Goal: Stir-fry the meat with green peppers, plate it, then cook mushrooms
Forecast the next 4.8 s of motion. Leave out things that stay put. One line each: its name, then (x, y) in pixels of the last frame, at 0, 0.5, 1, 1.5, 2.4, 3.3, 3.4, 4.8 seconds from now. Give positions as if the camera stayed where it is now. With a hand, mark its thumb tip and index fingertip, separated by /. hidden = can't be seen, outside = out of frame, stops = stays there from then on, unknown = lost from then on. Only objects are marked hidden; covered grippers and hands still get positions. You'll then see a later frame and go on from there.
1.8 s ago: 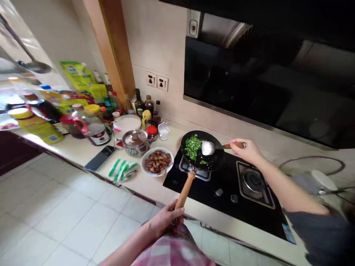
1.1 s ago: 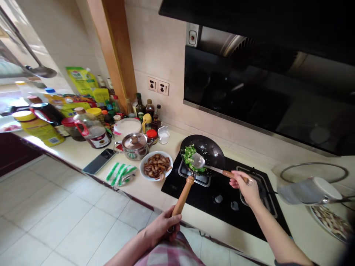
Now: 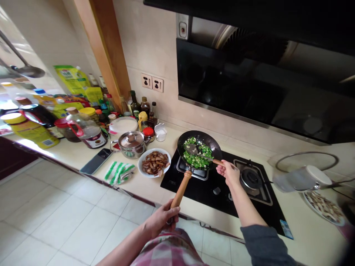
metal spatula with wooden handle: (211, 160) (210, 165) (203, 172) (203, 172) (203, 172) (224, 177) (214, 167) (211, 157)
left hand: (180, 207)/(179, 204) (181, 209)/(180, 206) (180, 213)/(179, 206) (167, 232)/(171, 239) unknown
right hand: (225, 162)/(224, 161) (214, 179)/(211, 173) (203, 218)/(202, 209) outside (193, 237)/(191, 233) (243, 193)/(235, 194) (228, 179)/(222, 180) (223, 166)/(217, 165)

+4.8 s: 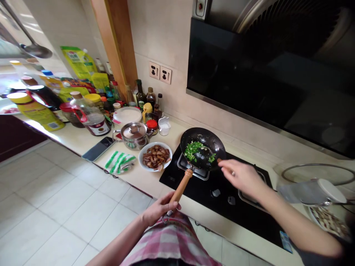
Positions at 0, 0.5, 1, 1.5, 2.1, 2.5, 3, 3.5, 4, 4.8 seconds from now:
metal spatula with wooden handle: (215, 158) (217, 149) (217, 157) (214, 157) (224, 166) (219, 165) (231, 167) (229, 159) (223, 165) (227, 168)
pale blue-white shallow bowl: (155, 157) (155, 157) (155, 157) (155, 157) (155, 157) (155, 157) (155, 157) (155, 157) (155, 157) (147, 164)
browned meat slices: (156, 157) (156, 157) (156, 157) (156, 157) (156, 157) (156, 157) (156, 157) (156, 157) (156, 157) (148, 165)
chopped green peppers: (195, 151) (193, 146) (198, 153) (200, 153) (198, 152) (202, 153) (198, 155) (199, 154) (200, 157) (200, 157)
left hand: (177, 203)/(181, 194) (176, 204)/(180, 194) (177, 204)/(179, 195) (177, 203)/(178, 194) (176, 203)/(178, 194) (176, 203)/(178, 194) (177, 203)/(180, 196) (177, 201)/(180, 196) (148, 169)/(147, 171) (137, 172)/(135, 166)
right hand: (228, 171)/(222, 168) (225, 151)/(223, 149) (232, 164)/(230, 163) (233, 162)/(231, 161) (241, 167)/(239, 165) (236, 166)/(234, 165) (244, 167)/(243, 166) (247, 164)/(245, 162) (237, 170)/(236, 168) (240, 177)/(237, 175)

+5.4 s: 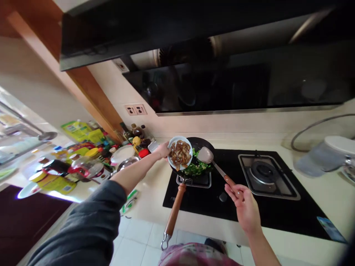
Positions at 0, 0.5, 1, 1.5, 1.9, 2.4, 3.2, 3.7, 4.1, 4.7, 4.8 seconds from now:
metal spatula with wooden handle: (220, 171) (215, 171) (208, 167) (222, 189) (221, 192) (207, 170) (212, 176) (209, 165) (193, 168) (200, 154) (195, 158)
pale blue-white shallow bowl: (180, 153) (181, 142) (183, 143) (159, 155) (146, 193) stops
browned meat slices: (180, 153) (191, 160) (191, 160) (191, 160) (191, 160) (191, 160) (191, 160) (191, 160) (186, 158) (186, 158) (184, 162)
chopped green peppers: (196, 166) (196, 166) (196, 166) (196, 166) (196, 166) (196, 166) (196, 166) (196, 166) (191, 159) (194, 160) (193, 161)
left hand: (172, 151)/(172, 145) (171, 139)/(173, 132) (173, 141)/(176, 133) (148, 165)/(148, 158) (138, 206)/(136, 204) (131, 203)/(129, 201) (149, 213)/(147, 208) (177, 211)/(185, 211) (178, 212)/(184, 210) (177, 215)/(183, 214) (177, 214)/(182, 214)
right hand: (244, 190)/(234, 189) (228, 197)/(227, 182) (216, 190)/(213, 178) (239, 220)/(233, 206) (244, 224)/(237, 215) (210, 185)/(208, 177) (227, 201)/(222, 191) (219, 186)/(213, 184) (202, 187)/(199, 190) (203, 157)/(204, 154) (203, 166)/(200, 163)

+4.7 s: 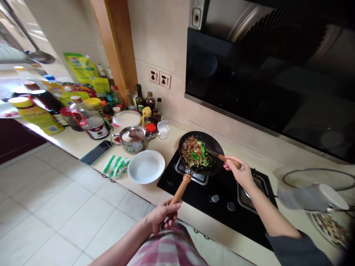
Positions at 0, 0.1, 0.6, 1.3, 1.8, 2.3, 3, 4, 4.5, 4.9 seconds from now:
metal spatula with wooden handle: (216, 154) (215, 157) (217, 156) (208, 157) (207, 174) (215, 153) (223, 157) (220, 165) (221, 161) (209, 161)
browned meat slices: (192, 149) (190, 153) (193, 146) (190, 151) (190, 154) (192, 149) (192, 155) (195, 154) (197, 153) (198, 156)
chopped green peppers: (199, 154) (199, 156) (201, 157) (198, 157) (202, 155) (201, 147) (196, 153) (198, 159) stops
right hand: (225, 160)/(223, 157) (227, 170)/(224, 165) (226, 167)/(222, 163) (213, 168)/(207, 165) (218, 189)/(212, 190) (226, 154)/(224, 153) (238, 166)/(235, 164) (233, 182)/(231, 178) (228, 176)/(227, 172) (219, 176)/(218, 172)

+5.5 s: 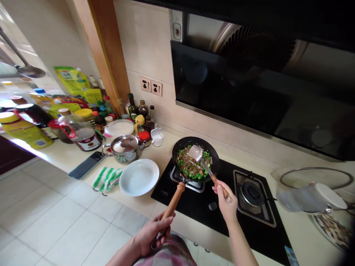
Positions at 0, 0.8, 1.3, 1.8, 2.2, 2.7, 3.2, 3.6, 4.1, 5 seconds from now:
metal spatula with wooden handle: (209, 171) (212, 178) (213, 185) (215, 174) (216, 183) (207, 186) (207, 184) (218, 185) (211, 170) (196, 176)
left hand: (173, 216)/(174, 216) (172, 214)/(173, 214) (169, 212)/(172, 214) (164, 212)/(168, 221) (165, 212)/(171, 217) (167, 216)/(173, 219) (167, 218)/(171, 221) (173, 209)/(177, 211) (177, 216)/(179, 213) (176, 217)/(178, 214)
right hand: (219, 186)/(218, 181) (226, 195)/(225, 190) (226, 209)/(225, 202) (219, 191)/(220, 185) (217, 210)/(214, 202) (207, 218)/(204, 209) (204, 216)/(202, 208) (228, 212)/(223, 203) (222, 185)/(217, 180) (209, 194)/(199, 191)

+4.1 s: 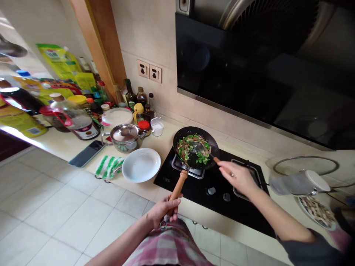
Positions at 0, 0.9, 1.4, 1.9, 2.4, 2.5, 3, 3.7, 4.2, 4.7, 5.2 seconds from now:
metal spatula with wooden handle: (213, 157) (199, 163) (206, 156) (211, 147) (207, 145) (206, 144) (210, 172) (210, 147) (209, 146) (210, 169) (204, 158)
browned meat slices: (192, 149) (187, 153) (187, 147) (185, 145) (186, 147) (186, 149) (187, 151) (188, 143) (184, 145) (186, 154) (189, 149)
chopped green peppers: (195, 150) (191, 153) (190, 151) (189, 150) (188, 153) stops
right hand: (224, 171)/(219, 167) (212, 179)/(202, 177) (214, 168)/(209, 166) (220, 145)/(218, 145) (214, 153)/(210, 150) (212, 158)/(207, 154) (232, 194)/(220, 193) (219, 142)/(217, 143) (221, 148)/(218, 148) (228, 182)/(218, 182) (217, 175)/(209, 175)

